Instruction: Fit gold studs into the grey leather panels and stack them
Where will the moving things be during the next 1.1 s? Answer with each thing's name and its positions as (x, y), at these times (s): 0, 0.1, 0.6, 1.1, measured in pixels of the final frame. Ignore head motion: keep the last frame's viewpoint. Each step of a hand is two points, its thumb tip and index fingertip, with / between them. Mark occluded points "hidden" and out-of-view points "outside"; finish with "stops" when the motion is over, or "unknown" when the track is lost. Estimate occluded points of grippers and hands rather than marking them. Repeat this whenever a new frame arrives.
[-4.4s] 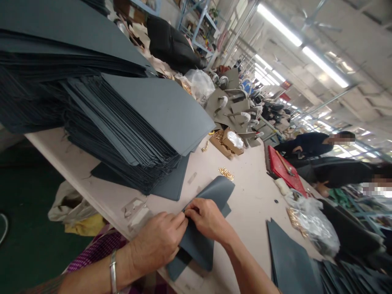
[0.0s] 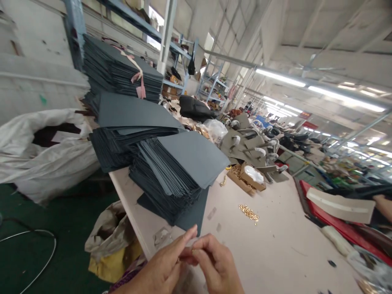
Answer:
grey leather panel: (196, 155) (196, 155) (198, 158) (204, 249)
left hand: (182, 259)/(195, 228) (180, 252)/(191, 227) (182, 237)/(186, 231) (196, 246)/(196, 249)
right hand: (197, 247)/(192, 251) (201, 236)/(196, 231) (208, 203)/(203, 202) outside

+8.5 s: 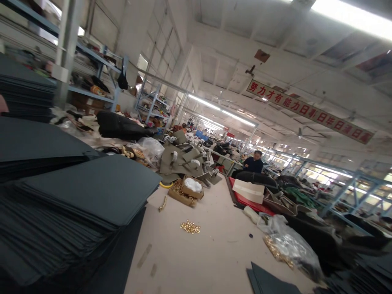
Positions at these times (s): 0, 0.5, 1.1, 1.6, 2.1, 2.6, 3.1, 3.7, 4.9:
grey leather panel: (98, 186) (98, 186) (98, 186) (98, 186) (98, 186) (105, 191) (107, 253) outside outside

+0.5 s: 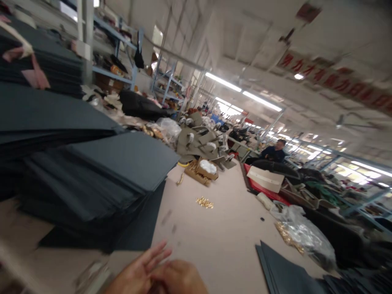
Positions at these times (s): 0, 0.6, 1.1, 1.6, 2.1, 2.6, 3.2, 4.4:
grey leather panel: (126, 157) (126, 157) (126, 157) (126, 157) (134, 159) (141, 208) (174, 248) outside
handful of gold studs: hidden (148, 273) (151, 268) (128, 253) hidden hidden hidden hidden
left hand: (153, 272)/(166, 243) (151, 277)/(162, 233) (148, 279)/(161, 235) (134, 253)/(143, 231) (134, 252)/(140, 243) (132, 248)/(144, 240) (137, 269)/(132, 275) outside
right hand: (155, 286)/(148, 280) (156, 274)/(151, 266) (155, 270)/(150, 264) (162, 227)/(157, 227) (157, 191)/(150, 189) (168, 272)/(159, 277) (179, 266)/(172, 269) (168, 290)/(168, 293)

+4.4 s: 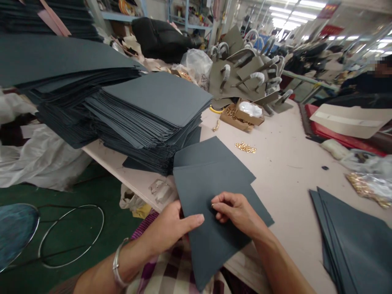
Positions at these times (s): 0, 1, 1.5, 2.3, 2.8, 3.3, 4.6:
grey leather panel: (216, 216) (230, 200) (230, 201) (230, 202) (231, 199) (234, 201) (358, 223)
left hand: (205, 218)/(205, 209) (198, 215)/(215, 194) unknown
right hand: (212, 205)/(212, 207) (246, 172)/(244, 174) (256, 149)/(251, 151) (231, 176)/(230, 177) (213, 193)/(211, 197) (212, 192)/(213, 193) unknown

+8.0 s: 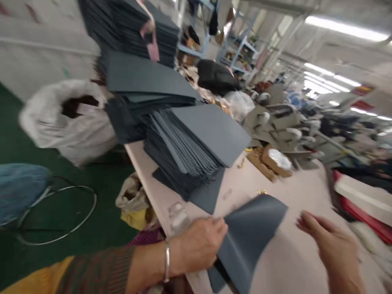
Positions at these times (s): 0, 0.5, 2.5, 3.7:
left hand: (222, 256)/(228, 240) (219, 248)/(227, 240) outside/(265, 260) (218, 231)/(223, 213)

